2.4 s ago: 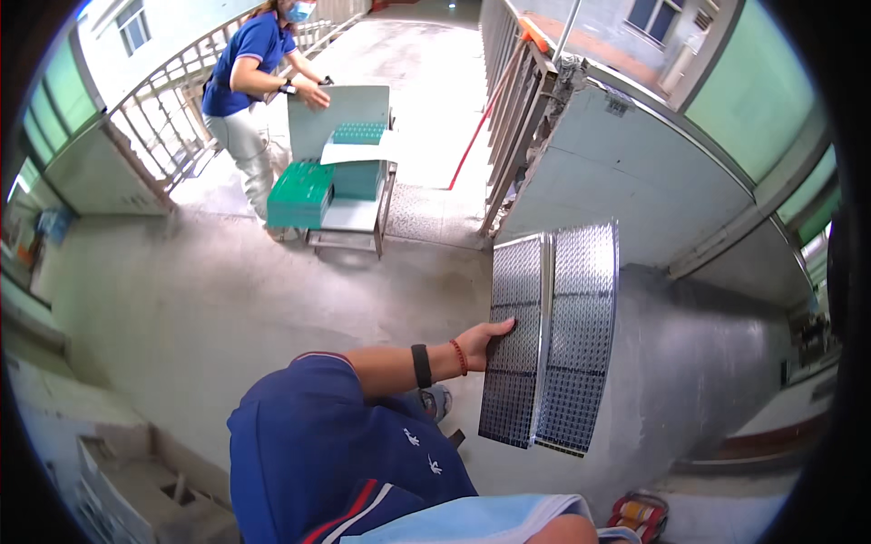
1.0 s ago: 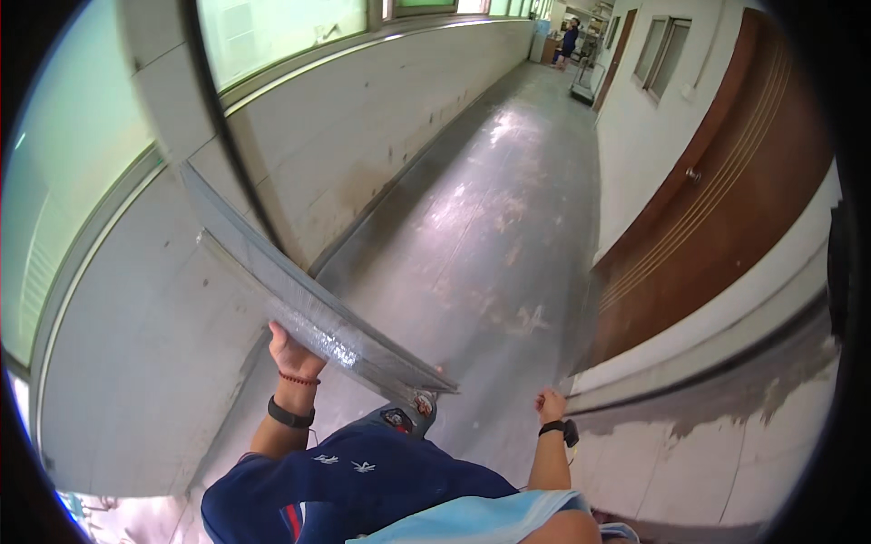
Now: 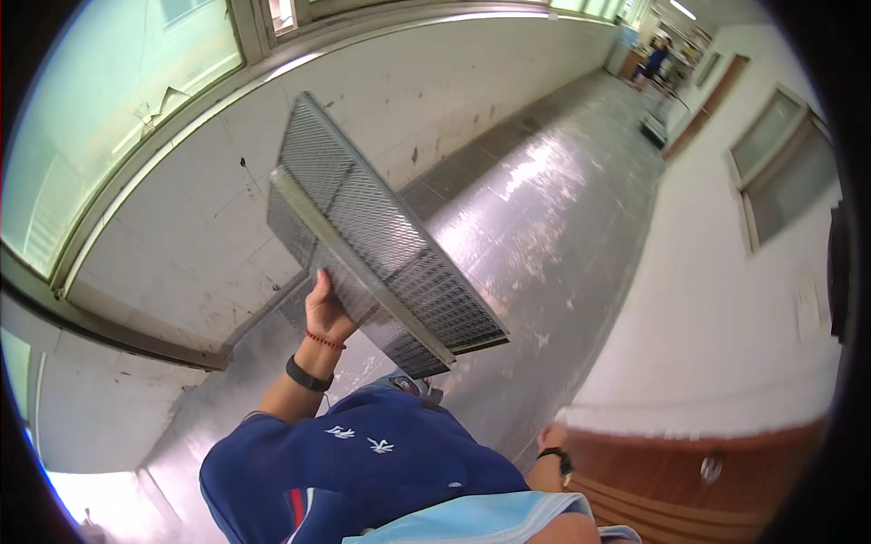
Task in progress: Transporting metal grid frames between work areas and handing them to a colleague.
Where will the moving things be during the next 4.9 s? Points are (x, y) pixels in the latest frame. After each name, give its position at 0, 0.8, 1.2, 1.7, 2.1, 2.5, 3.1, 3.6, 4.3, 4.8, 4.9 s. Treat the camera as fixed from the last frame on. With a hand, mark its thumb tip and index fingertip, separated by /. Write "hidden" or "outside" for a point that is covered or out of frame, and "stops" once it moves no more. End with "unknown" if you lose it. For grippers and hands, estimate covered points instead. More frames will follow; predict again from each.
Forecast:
stack of metal grid panels: (370, 252) (546, 70) (547, 56) (570, 39) (584, 38) (589, 34) (611, 37) (625, 44) (623, 48) stops
left hand: (306, 279)/(337, 262) (533, 72)/(540, 75) (539, 57)/(543, 59) (560, 36)/(564, 40) (577, 36)/(580, 39) (585, 33)/(587, 35) (606, 35)/(608, 37) (619, 41)/(621, 43) (618, 45)/(619, 47) stops
right hand: (543, 416)/(542, 420) (583, 286)/(583, 290) (619, 177)/(618, 177) (597, 184)/(598, 187) (616, 145)/(616, 146) (619, 103)/(618, 104) (617, 113)/(618, 115) (637, 89)/(637, 89) (635, 103)/(635, 105) (635, 91)/(635, 91) (635, 93)/(634, 93)

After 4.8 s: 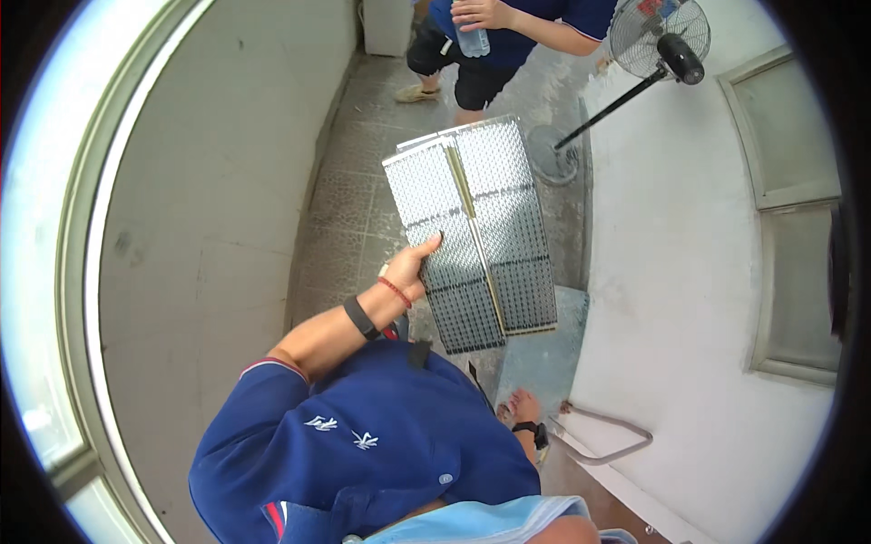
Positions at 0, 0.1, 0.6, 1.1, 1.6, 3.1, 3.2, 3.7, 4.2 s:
stack of metal grid panels: (474, 231) (467, 231) (410, 222) (384, 219) (385, 225) (388, 222) (388, 224) (379, 213) (370, 194)
left hand: (438, 236)/(449, 235) (432, 236)/(443, 237) (388, 236)/(396, 239) (379, 231)/(387, 234) (378, 235)/(385, 238) (378, 242)/(384, 244) (378, 244)/(384, 245) (371, 234)/(379, 234) (361, 222)/(368, 223)
right hand: (521, 387)/(519, 389) (515, 396)/(512, 397) (485, 392)/(483, 394) (480, 385)/(479, 391) (476, 350)/(475, 350) (473, 292)/(478, 294) stops

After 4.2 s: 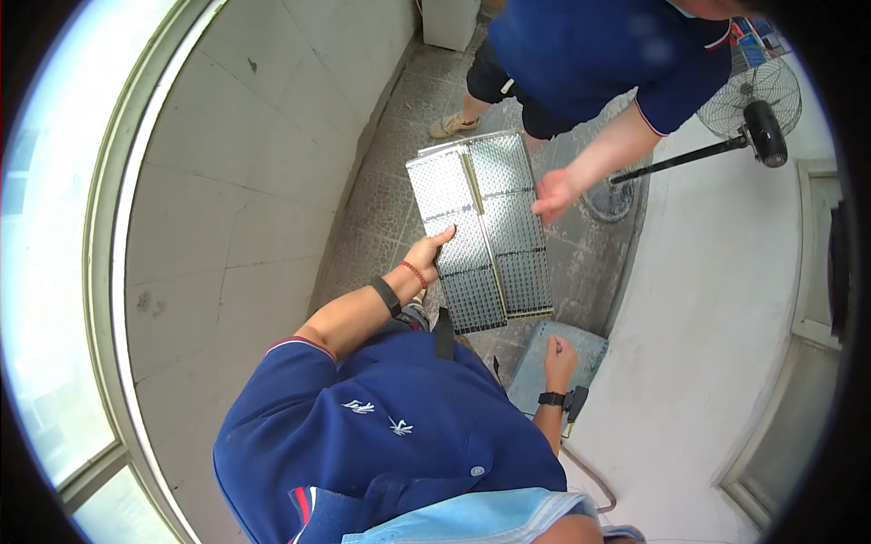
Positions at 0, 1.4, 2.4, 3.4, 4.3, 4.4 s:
stack of metal grid panels: (483, 228) (634, 179) stops
left hand: (453, 229)/(460, 228) (472, 150)/(503, 171) (456, 260)/(469, 272) (449, 267)/(463, 279) stops
right hand: (552, 337)/(555, 338) (542, 349)/(543, 350) stops

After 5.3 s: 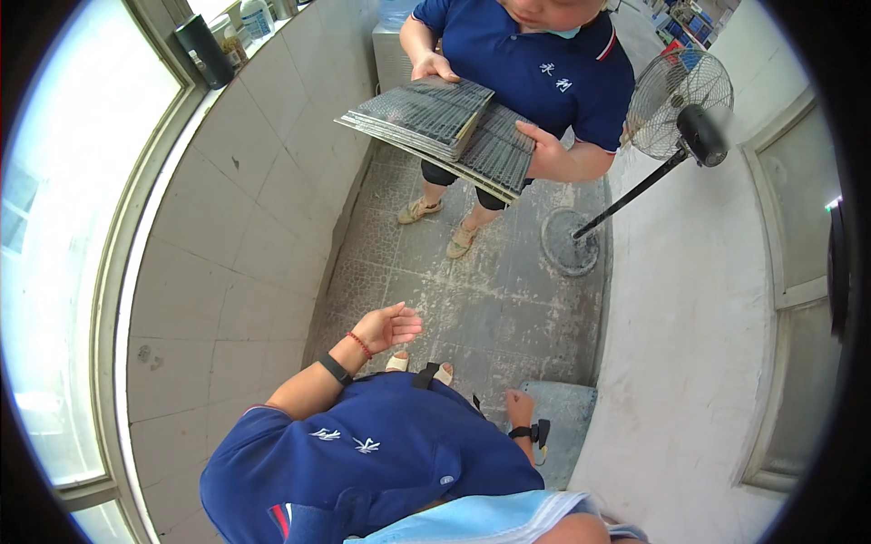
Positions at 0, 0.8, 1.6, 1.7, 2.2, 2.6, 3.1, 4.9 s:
left hand: (401, 304)/(414, 314) (342, 293)/(357, 300) (346, 306)/(361, 312) (348, 305)/(363, 311) (346, 308)/(360, 314) (348, 307)/(363, 314) (355, 306)/(368, 313) (377, 302)/(389, 309)
right hand: (507, 393)/(510, 395) (496, 448)/(496, 451) (499, 413)/(498, 417) (499, 418)/(497, 420) (508, 409)/(506, 415) (501, 415)/(501, 420) (505, 411)/(500, 413) (514, 401)/(513, 408)

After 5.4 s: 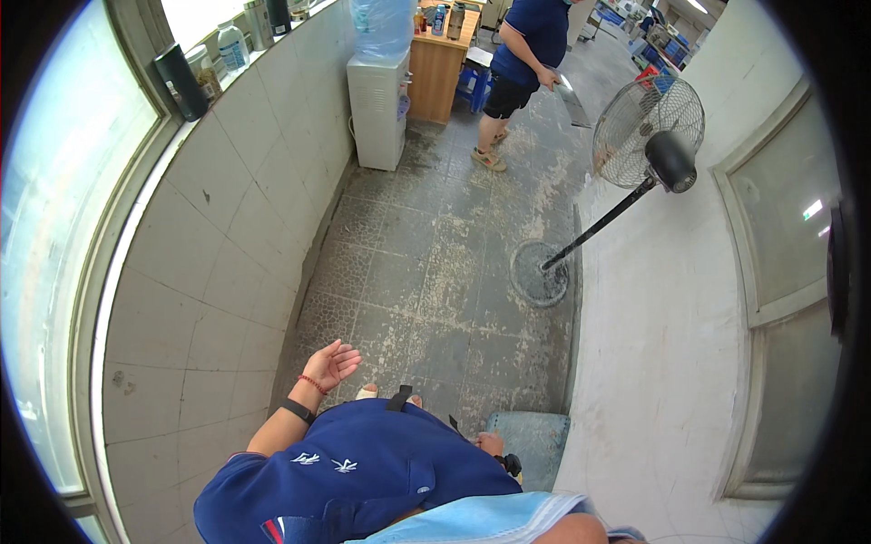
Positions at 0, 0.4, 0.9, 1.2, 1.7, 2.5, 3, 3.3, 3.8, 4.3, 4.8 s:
left hand: (338, 341)/(351, 347) (338, 341)/(351, 349) (226, 297)/(258, 273) (248, 268)/(279, 251) (311, 365)/(311, 372) (326, 363)/(326, 368) (305, 346)/(306, 353) (321, 244)/(322, 249) (412, 146)/(410, 153) (448, 111)/(446, 119) (497, 91)/(494, 96)
right hand: (481, 435)/(477, 439) (477, 438)/(475, 440) (577, 464)/(567, 441) (578, 470)/(571, 453) (467, 456)/(465, 458) (475, 447)/(473, 450) (489, 402)/(488, 403) (481, 315)/(479, 315) (491, 254)/(492, 258) (535, 155)/(533, 156) (545, 143)/(543, 144)

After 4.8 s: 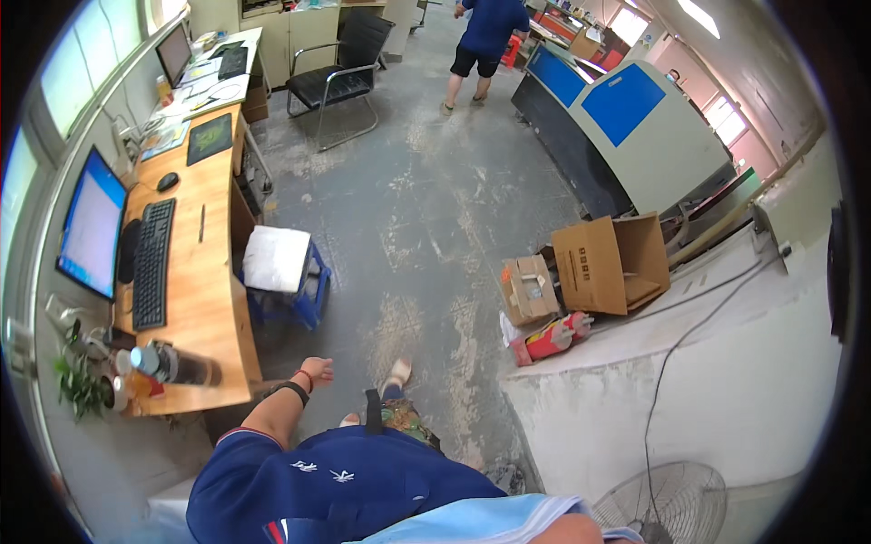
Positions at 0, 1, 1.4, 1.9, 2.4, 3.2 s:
left hand: (331, 360)/(331, 365) (357, 209)/(357, 218) (423, 125)/(421, 131) (425, 128)/(423, 135) (441, 96)/(437, 97) (461, 85)/(459, 89)
right hand: (459, 451)/(457, 452) (498, 253)/(499, 256) (502, 215)/(501, 218) (531, 154)/(529, 154) (514, 143)/(514, 145) (535, 118)/(534, 119)

